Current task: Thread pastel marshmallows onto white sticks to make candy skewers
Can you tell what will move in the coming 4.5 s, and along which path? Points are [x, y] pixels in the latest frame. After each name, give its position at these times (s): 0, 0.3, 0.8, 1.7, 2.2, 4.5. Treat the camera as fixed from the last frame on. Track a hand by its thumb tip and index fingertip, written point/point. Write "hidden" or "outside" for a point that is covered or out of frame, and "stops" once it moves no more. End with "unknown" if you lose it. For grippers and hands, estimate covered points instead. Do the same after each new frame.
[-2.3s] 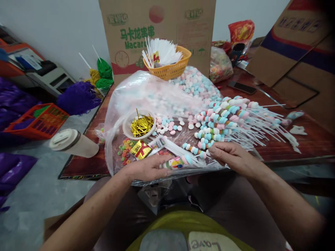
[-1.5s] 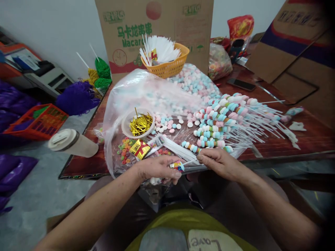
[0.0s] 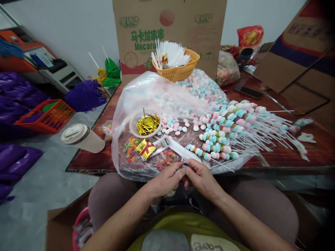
pastel marshmallow skewer: [177, 177] [167, 172] [156, 169] [137, 164] [167, 173] hidden
clear printed candy wrapper: [181, 171] [171, 168] [159, 168] [137, 166] [166, 176] hidden
gold twist tie: hidden hidden hidden [137, 155] [167, 157] hidden
left hand: [186, 168]/[187, 180] [178, 170]/[177, 178] [160, 179]/[161, 177] [141, 151]/[144, 155] [174, 160]/[174, 168] [155, 153]/[153, 142]
right hand: [182, 166]/[183, 172] [188, 158]/[181, 156] [167, 180]/[170, 188] [139, 151]/[138, 156] [174, 160]/[174, 140] unknown

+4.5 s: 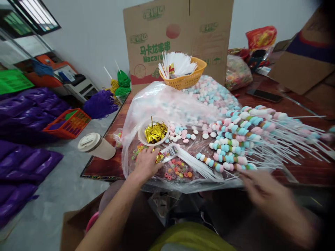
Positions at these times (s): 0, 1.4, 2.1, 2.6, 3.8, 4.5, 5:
stack of clear wrappers with gold label: [163, 155] [143, 150] [158, 159] [157, 158] [148, 158] [146, 158] [153, 159]
clear printed candy wrapper: hidden hidden hidden hidden hidden [170, 164] [184, 177]
left hand: [163, 162]/[161, 151] [137, 157]/[140, 150] [146, 170]/[150, 157] [152, 163]/[150, 151] [163, 160]/[161, 150] [166, 148]/[168, 147] [184, 176]/[179, 178]

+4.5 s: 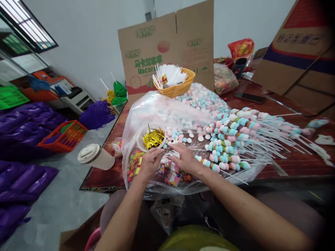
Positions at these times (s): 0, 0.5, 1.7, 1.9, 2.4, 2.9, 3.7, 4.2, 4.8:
pastel marshmallow skewer: [208, 164] [208, 164] [214, 164] [235, 143] [209, 146] [218, 169] [205, 188] [187, 196] [184, 217]
clear printed candy wrapper: [169, 169] [182, 181] [189, 175] [195, 178] [197, 178] [190, 173] [202, 188] [189, 197] [190, 211]
left hand: [163, 154]/[165, 152] [183, 179]/[178, 182] [178, 181]/[183, 179] [183, 182]/[186, 182] [186, 186]/[187, 188] [179, 180]/[183, 176] [209, 205]/[201, 190] [215, 202]/[212, 194] [201, 195]/[200, 209]
right hand: [170, 157]/[168, 147] [193, 175]/[197, 178] [252, 179]/[244, 175] [238, 174]/[234, 175] [208, 164]/[213, 177] [254, 189]/[243, 180] [237, 192]/[232, 196] [212, 188]/[218, 195] [206, 181]/[210, 188]

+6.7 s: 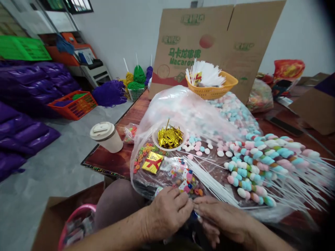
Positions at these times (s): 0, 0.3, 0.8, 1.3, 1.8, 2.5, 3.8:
pastel marshmallow skewer: [163, 191] [158, 180] [155, 184] [164, 185] [173, 185] [182, 204] [207, 223]
clear printed candy wrapper: [164, 190] [158, 179] [155, 182] [164, 183] [173, 184] [182, 205] [207, 220]
gold twist tie: hidden hidden hidden [174, 134] [186, 164] [185, 176] [210, 198]
left hand: [187, 207]/[191, 205] [162, 166]/[163, 170] [161, 164]/[160, 166] unknown

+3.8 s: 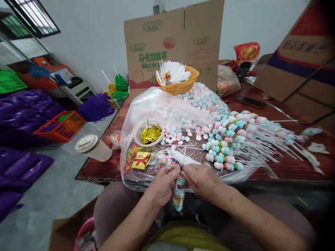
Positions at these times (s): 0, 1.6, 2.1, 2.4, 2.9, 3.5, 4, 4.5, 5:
clear printed candy wrapper: [179, 191] [186, 191] hidden hidden hidden hidden hidden hidden hidden
gold twist tie: [181, 174] [196, 192] hidden hidden hidden hidden hidden hidden hidden
pastel marshmallow skewer: [224, 166] [224, 166] [224, 166] [224, 166] [224, 166] [224, 166] [224, 166] [221, 166] [206, 175]
clear printed candy wrapper: hidden hidden [170, 165] [169, 163] [188, 176] [202, 174] [196, 167] [191, 166] [197, 174]
left hand: [182, 169]/[181, 172] [198, 193]/[191, 199] [167, 172]/[169, 162] [173, 167]/[170, 166] [191, 180]/[188, 176] [198, 177]/[195, 182] [184, 171]/[188, 173] [180, 169]/[185, 169] [200, 189]/[195, 172]
right hand: [183, 177]/[185, 181] [209, 183]/[213, 190] unknown

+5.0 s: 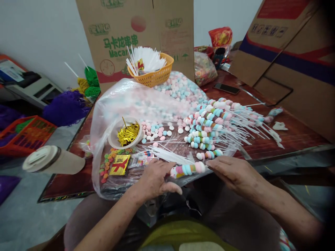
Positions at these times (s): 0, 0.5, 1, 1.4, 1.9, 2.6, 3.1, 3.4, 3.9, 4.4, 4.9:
pastel marshmallow skewer: [187, 169] [171, 177] [166, 181] [166, 174] [161, 180] [166, 183] [167, 177] [167, 174] [164, 170] [167, 179] [164, 202]
clear printed candy wrapper: [177, 172] [171, 177] [169, 176] [167, 174] [164, 179] [163, 185] [164, 178] [167, 174] [162, 171] [169, 178] [166, 196]
left hand: [181, 188]/[176, 169] [189, 191]/[184, 176] unknown
right hand: [216, 169]/[205, 169] [195, 172]/[195, 174] [195, 169]/[195, 175] [198, 168]/[205, 176] [185, 174]/[190, 181] [193, 164]/[204, 170] [196, 165]/[207, 172] [198, 166]/[210, 172] [197, 162]/[211, 171] [182, 172]/[188, 178] [178, 168]/[189, 172]

